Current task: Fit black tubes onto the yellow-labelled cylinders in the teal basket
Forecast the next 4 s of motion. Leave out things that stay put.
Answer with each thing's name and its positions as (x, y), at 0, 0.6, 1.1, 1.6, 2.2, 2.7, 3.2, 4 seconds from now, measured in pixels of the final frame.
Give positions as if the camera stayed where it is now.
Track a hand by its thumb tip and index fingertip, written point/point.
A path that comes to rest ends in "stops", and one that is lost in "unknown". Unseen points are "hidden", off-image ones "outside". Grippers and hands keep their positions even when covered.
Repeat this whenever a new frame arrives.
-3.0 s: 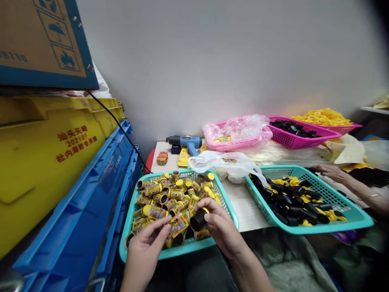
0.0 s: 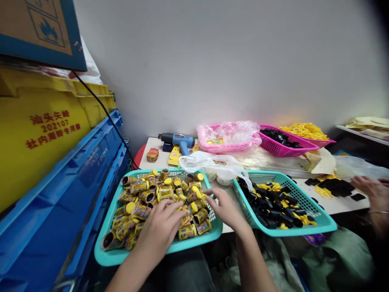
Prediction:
black tube with yellow cap: hidden hidden hidden (182, 235) (180, 238) (195, 214) (179, 228) (165, 228)
yellow printed label sleeve: hidden hidden hidden (153, 225) (167, 224) (166, 233) (166, 233) (159, 230)
left hand: (179, 215)/(187, 209) (180, 216)/(181, 213) (172, 208)/(180, 204) (154, 234)/(155, 238) (163, 229)/(160, 217) (161, 231)/(163, 226) (165, 229)/(169, 225) (164, 226)/(166, 213)
right hand: (205, 200)/(201, 196) (204, 215)/(202, 201) unknown

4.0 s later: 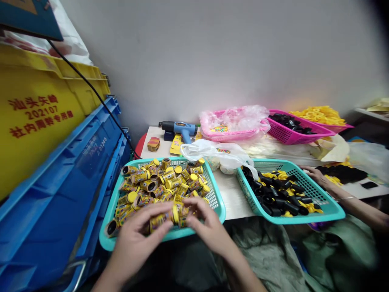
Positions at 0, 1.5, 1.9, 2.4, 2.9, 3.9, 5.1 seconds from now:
yellow printed label sleeve: hidden (178, 211) (169, 233) (175, 232) (181, 231) (154, 231) (136, 240)
left hand: (166, 216)/(168, 204) (176, 213)/(168, 198) (167, 234)/(163, 198) unknown
right hand: (190, 212)/(186, 203) (188, 210)/(187, 194) (180, 229)/(176, 212) unknown

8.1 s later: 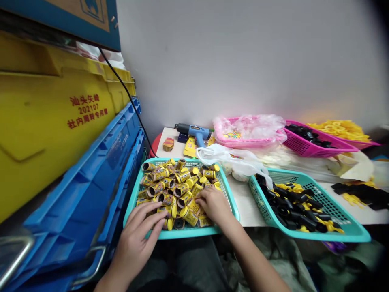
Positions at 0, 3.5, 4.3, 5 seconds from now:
black tube with yellow cap: hidden (223, 186) (202, 211) (191, 222)
yellow printed label sleeve: hidden (177, 217) (192, 207) (187, 223)
left hand: (160, 222)/(168, 215) (178, 212)/(175, 208) (191, 209)/(190, 203) (193, 230)/(194, 218)
right hand: (198, 200)/(198, 201) (227, 191)/(214, 186) (203, 217)/(199, 203) (202, 217)/(189, 207)

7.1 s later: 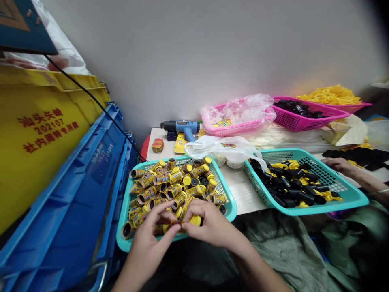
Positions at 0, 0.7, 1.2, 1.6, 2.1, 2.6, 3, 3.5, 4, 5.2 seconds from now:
black tube with yellow cap: (194, 221) (192, 219) (192, 202) (191, 209) (178, 227) (172, 199) hidden hidden hidden hidden
yellow printed label sleeve: (177, 223) (175, 224) (174, 225) (170, 224) (173, 230) (170, 201) hidden hidden hidden hidden
black tube with yellow cap: hidden hidden hidden hidden hidden hidden hidden (218, 178) (226, 200) (209, 207)
yellow printed label sleeve: hidden hidden hidden hidden hidden hidden hidden hidden (189, 207) (183, 219)
left hand: (173, 225)/(170, 210) (172, 225)/(165, 203) (171, 223)/(171, 216) (163, 222)/(164, 218) (177, 230)/(177, 218) (177, 203)/(176, 193) (189, 209)/(192, 202) (193, 204)/(191, 201) (184, 209)/(190, 211) (167, 219)/(167, 208)
right hand: (183, 227)/(187, 228) (176, 224)/(185, 227) (198, 203)/(193, 192) (197, 205)/(191, 199) (187, 228)/(180, 214) (202, 185)/(197, 182) (201, 188)/(198, 184) (221, 172)/(211, 177) (218, 200)/(216, 201) (190, 211)/(199, 209)

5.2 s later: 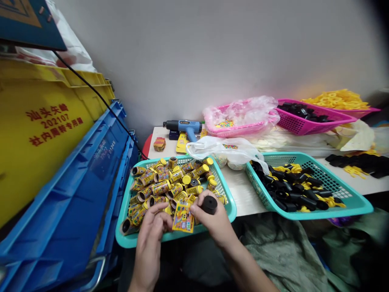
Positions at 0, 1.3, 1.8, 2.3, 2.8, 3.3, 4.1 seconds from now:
black tube with yellow cap: (209, 206) (195, 222) (193, 222) (184, 235) (162, 169) hidden hidden
yellow printed label sleeve: (184, 217) (178, 227) (182, 223) (180, 237) (160, 171) hidden hidden
black tube with yellow cap: hidden hidden hidden hidden hidden (207, 178) (210, 210)
left hand: (167, 215)/(168, 205) (172, 225)/(174, 219) (178, 226)/(181, 218) (186, 240)/(189, 226) (168, 175)/(164, 164) (192, 202)/(196, 193) (180, 220)/(187, 221)
right hand: (190, 209)/(199, 207) (197, 236)/(194, 215) (193, 234)/(191, 215) (195, 231)/(182, 214) (202, 180)/(202, 182) (209, 186)/(205, 179) (193, 212)/(194, 217)

